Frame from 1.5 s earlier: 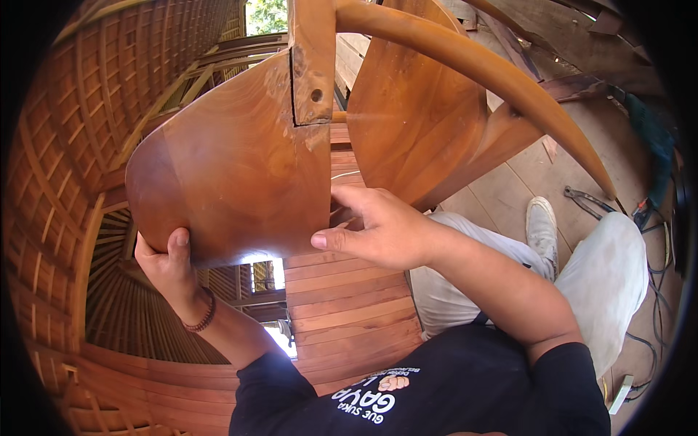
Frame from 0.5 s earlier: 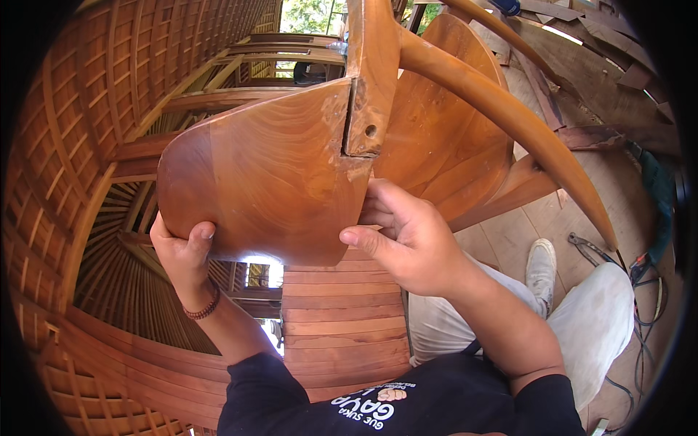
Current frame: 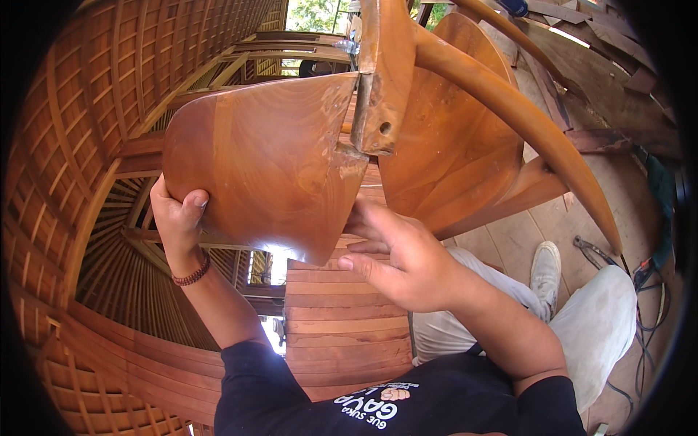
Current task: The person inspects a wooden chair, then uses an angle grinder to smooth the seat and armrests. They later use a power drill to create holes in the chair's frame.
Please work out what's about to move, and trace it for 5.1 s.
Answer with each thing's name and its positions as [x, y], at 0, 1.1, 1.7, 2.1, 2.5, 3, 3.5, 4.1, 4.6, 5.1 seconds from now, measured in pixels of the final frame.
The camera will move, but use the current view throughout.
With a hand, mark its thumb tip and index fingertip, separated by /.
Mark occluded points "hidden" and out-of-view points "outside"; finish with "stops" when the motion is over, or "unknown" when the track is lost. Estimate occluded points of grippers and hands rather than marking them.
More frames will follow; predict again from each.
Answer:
curved wooden chair backrest: [265, 169] [280, 177] [283, 179] [276, 179] [272, 179] [275, 176] [269, 224] [268, 247] stops
left hand: [196, 195]/[197, 164] [235, 219]/[216, 180] [236, 216]/[212, 185] [228, 224]/[206, 188] [233, 229]/[214, 199] [236, 241]/[206, 188] [263, 261]/[232, 235] [270, 280]/[238, 249] [240, 248]/[236, 246] [244, 243]/[236, 243]
right hand: [345, 258]/[339, 196] [374, 240]/[381, 210] [370, 238]/[384, 214] [366, 242]/[373, 211] [474, 120]/[503, 53] [497, 113]/[504, 93] [490, 173]/[498, 152] [439, 218]/[455, 158] [368, 238]/[388, 146] [366, 234]/[389, 149]

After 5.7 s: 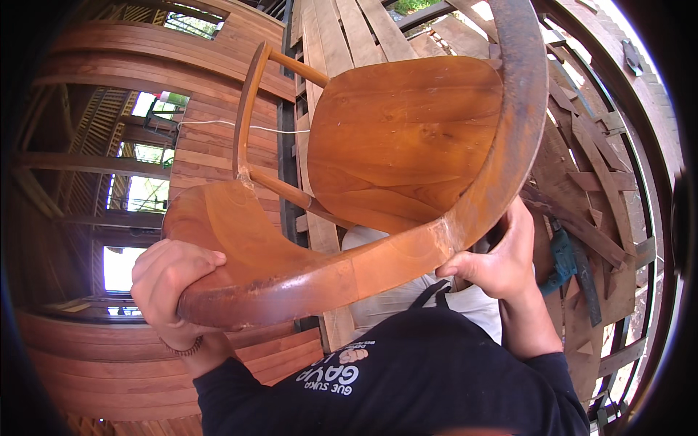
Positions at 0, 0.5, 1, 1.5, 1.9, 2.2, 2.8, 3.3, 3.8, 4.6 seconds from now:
curved wooden chair backrest: [251, 270] [270, 282] [268, 266] [272, 266] [293, 302] [300, 211] [272, 164] [259, 158] [260, 172] [270, 192]
left hand: [264, 310]/[209, 262] [226, 277]/[207, 259] [211, 298]/[208, 271] [211, 298]/[213, 281] [218, 290]/[203, 260] [236, 265]/[187, 197] [219, 224]/[176, 172] [195, 229]/[157, 173] [194, 228]/[156, 178] [214, 230]/[178, 189]
right hand: [432, 276]/[463, 183] [441, 295]/[475, 191] [467, 311]/[491, 205] [469, 313]/[490, 199] [524, 251]/[501, 179] [526, 190]/[482, 149] [485, 187]/[478, 168] [470, 241]/[475, 180] [462, 217]/[470, 170] [452, 205]/[464, 133]

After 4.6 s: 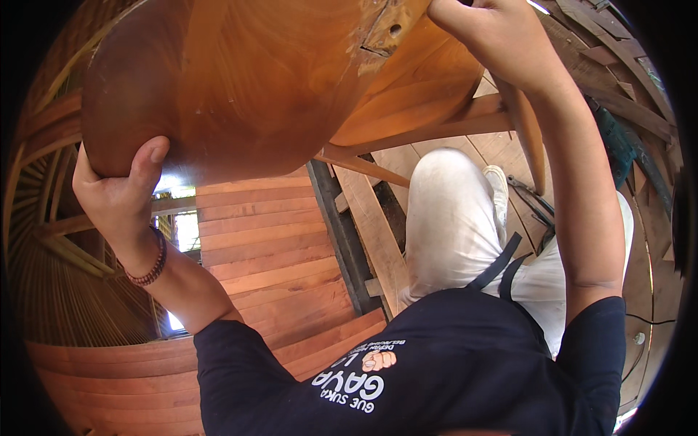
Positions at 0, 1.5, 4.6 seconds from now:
curved wooden chair backrest: [224, 87] [258, 57] [268, 72]
left hand: [159, 134]/[129, 111] [163, 70]/[156, 40] [145, 4]/[151, 11]
right hand: [436, 3]/outside [445, 2]/outside [416, 55]/outside

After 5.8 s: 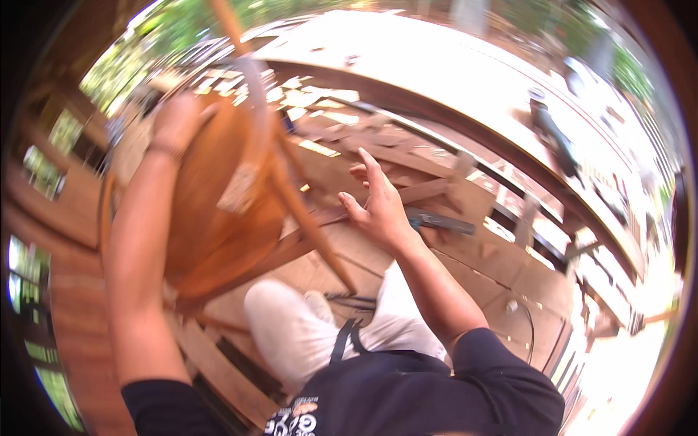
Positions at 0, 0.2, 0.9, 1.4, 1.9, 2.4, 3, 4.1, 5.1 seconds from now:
curved wooden chair backrest: [218, 174] [218, 187] [247, 191] [228, 211] stops
angle grinder: [553, 135] [553, 135] [550, 116] [478, 198] [419, 252] [415, 253] [409, 256] [350, 231] [343, 233]
left hand: [220, 106]/[197, 107] [222, 127]/[200, 128] [243, 149]/[231, 138] [392, 243]/[389, 220] [405, 279]/[416, 250] [396, 260]/[416, 253] [390, 257]/[414, 257] [363, 279]/[325, 252] [336, 284]/[320, 245]
right hand: [355, 193]/[373, 151] [496, 132]/[517, 111] [552, 137]/[564, 127] [470, 236]/[464, 201] [405, 298]/[399, 263] [410, 289]/[391, 279] [414, 282]/[393, 261] [336, 285]/[342, 253] [315, 281]/[329, 248]

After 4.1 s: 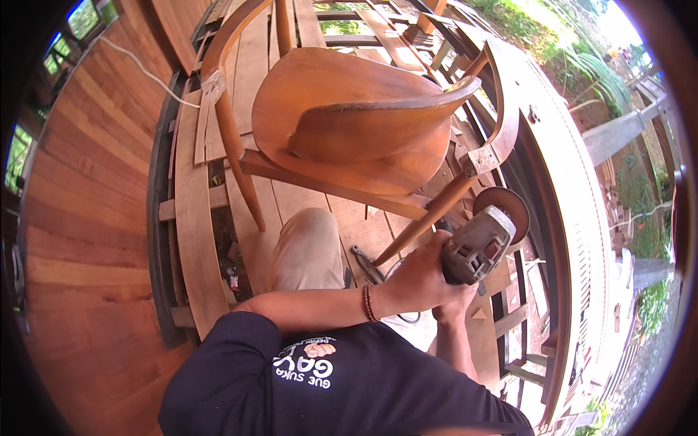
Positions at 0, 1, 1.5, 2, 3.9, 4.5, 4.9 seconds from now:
angle grinder: [478, 245] [469, 236] [473, 240] [470, 238] [504, 276] [432, 289] [422, 297]
left hand: [469, 287]/[453, 244] [452, 277]/[453, 237] [455, 280]/[450, 235] [456, 278]/[457, 239] [439, 365]/[450, 305] [401, 393]/[399, 335] [380, 383]/[379, 324]
right hand: [434, 272]/[449, 250] [424, 258]/[449, 241] [427, 260]/[450, 243] [427, 259]/[450, 242] [490, 277]/[487, 264] [443, 264]/[436, 271] [426, 253]/[422, 263]

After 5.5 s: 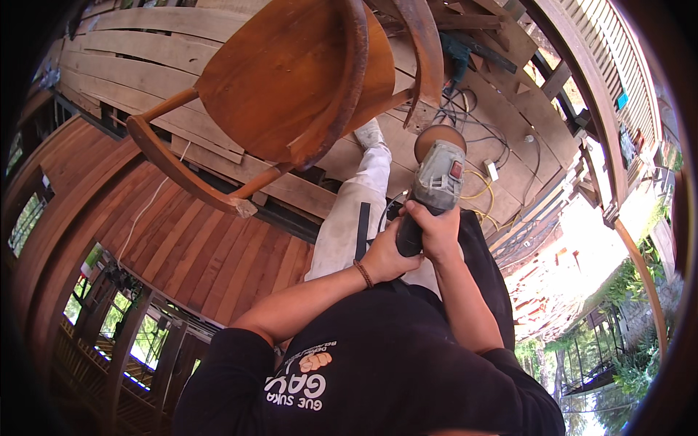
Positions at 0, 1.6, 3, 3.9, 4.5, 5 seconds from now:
angle grinder: [435, 185] [421, 184] [424, 186] [415, 181] [419, 185] [429, 188]
left hand: [422, 256]/[412, 220] [412, 256]/[405, 218] [411, 260]/[404, 223] [406, 257]/[399, 219] [405, 260]/[399, 224] [411, 260]/[404, 226]
right hand: [410, 204]/[414, 196] [397, 199]/[400, 195] [400, 202]/[403, 197] [391, 197]/[395, 191] [394, 203]/[399, 197] [404, 202]/[408, 195]

